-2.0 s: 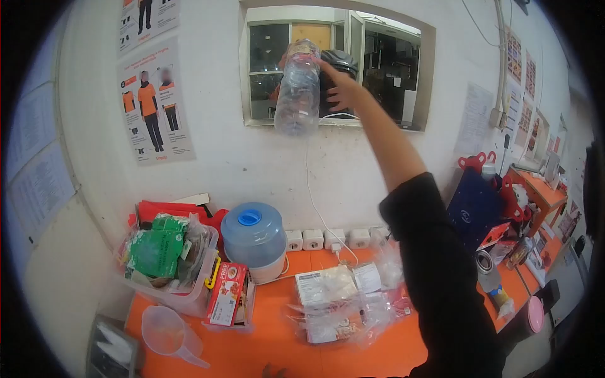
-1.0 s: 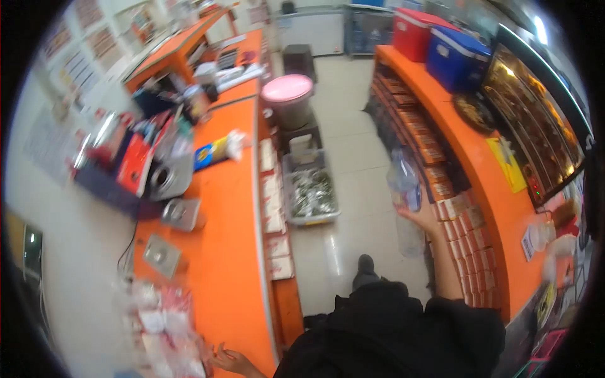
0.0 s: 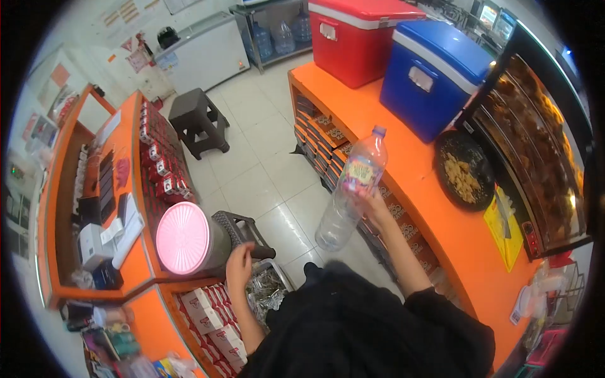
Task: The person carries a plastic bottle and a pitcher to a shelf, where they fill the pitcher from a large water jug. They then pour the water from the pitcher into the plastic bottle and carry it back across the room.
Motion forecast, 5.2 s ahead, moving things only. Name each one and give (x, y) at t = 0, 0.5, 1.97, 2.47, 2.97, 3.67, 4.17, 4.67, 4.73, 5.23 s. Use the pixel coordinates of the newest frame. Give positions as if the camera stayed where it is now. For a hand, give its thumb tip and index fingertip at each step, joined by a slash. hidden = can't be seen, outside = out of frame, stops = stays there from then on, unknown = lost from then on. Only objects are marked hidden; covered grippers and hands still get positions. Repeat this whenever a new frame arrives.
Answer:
clear plastic bottle with pink label: (353, 189) (272, 106) (317, 0) hidden hidden hidden outside stops
translucent plastic measuring pitcher: outside outside outside outside outside outside outside (310, 7) (306, 10) (292, 22)
left hand: (250, 250)/(253, 245) (232, 165)/(232, 165) (261, 46)/(260, 49) unknown
right hand: (358, 192)/(357, 174) (261, 80)/(268, 74) outside unknown

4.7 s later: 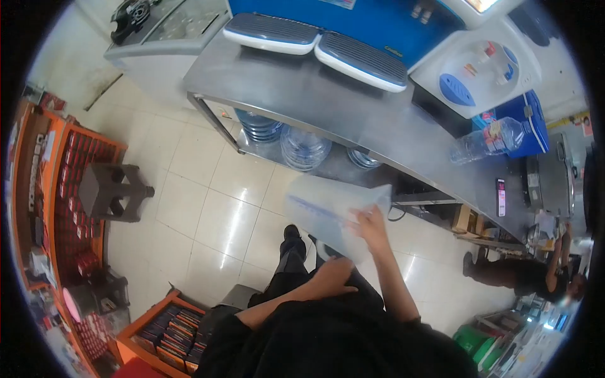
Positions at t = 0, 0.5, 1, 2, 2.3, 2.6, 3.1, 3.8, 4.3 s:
translucent plastic measuring pitcher: (336, 214) (264, 209) (239, 189) stops
large clear blue water jug: (305, 148) (305, 148) (299, 142) (290, 147) (284, 150) (288, 158) (292, 159) (288, 160) (284, 163)
left hand: (356, 286)/(350, 264) (263, 234)/(249, 231) (241, 203)/(234, 204) (273, 155)/(263, 149) (265, 161)/(256, 155) (245, 173)/(247, 172) (245, 178)/(244, 172) (244, 182)/(247, 173) (244, 183)/(247, 174)
right hand: (358, 211)/(361, 207) (280, 175)/(280, 171) (299, 131)/(307, 115) (336, 134)/(334, 134) (325, 142)/(317, 140) (333, 144)/(332, 141) (338, 140)/(339, 137) (318, 141)/(324, 136) (305, 149)/(310, 146)

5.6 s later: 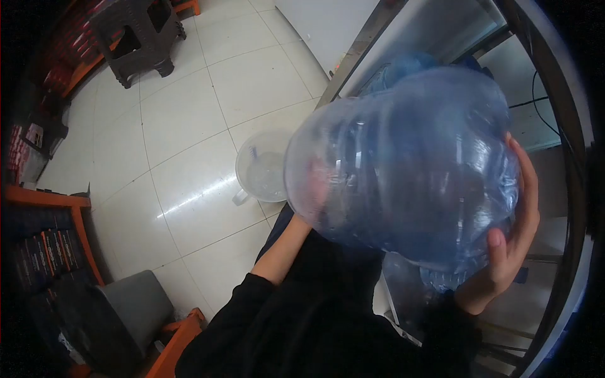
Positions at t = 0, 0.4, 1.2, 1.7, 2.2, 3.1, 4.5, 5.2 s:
translucent plastic measuring pitcher: (265, 167) (265, 167) (265, 167) (265, 167) (277, 167) hidden hidden hidden
large clear blue water jug: (406, 170) (402, 171) (433, 188) (446, 189) (453, 187) hidden hidden hidden
left hand: (296, 166)/(323, 157) (302, 167)/(324, 161) (491, 194)/(483, 162) (482, 199)/(484, 168) (207, 272)/(208, 266) unknown
right hand: (492, 232)/(514, 142) (465, 288)/(512, 177) (428, 234)/(419, 227) (346, 219)/(339, 211) (261, 189)/(261, 192) unknown

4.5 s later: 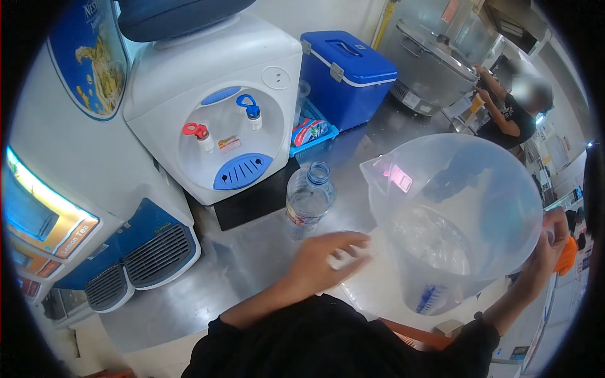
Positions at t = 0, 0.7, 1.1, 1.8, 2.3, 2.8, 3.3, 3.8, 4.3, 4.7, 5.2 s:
clear plastic bottle with pink label: (308, 198) (316, 189) (305, 186) (305, 196) stops
translucent plastic measuring pitcher: (452, 219) (416, 198) (450, 160) (468, 156) (463, 157) (427, 180) (414, 187) stops
left hand: (363, 264)/(360, 229) (327, 189)/(316, 160) (331, 188)/(312, 152) unknown
right hand: (536, 224)/(543, 224) (519, 186)/(529, 181) (517, 186)/(523, 182) (525, 182)/(530, 174) (528, 180)/(533, 175) (525, 173)/(530, 170) (515, 157)/(522, 154) (517, 149)/(527, 150) stops

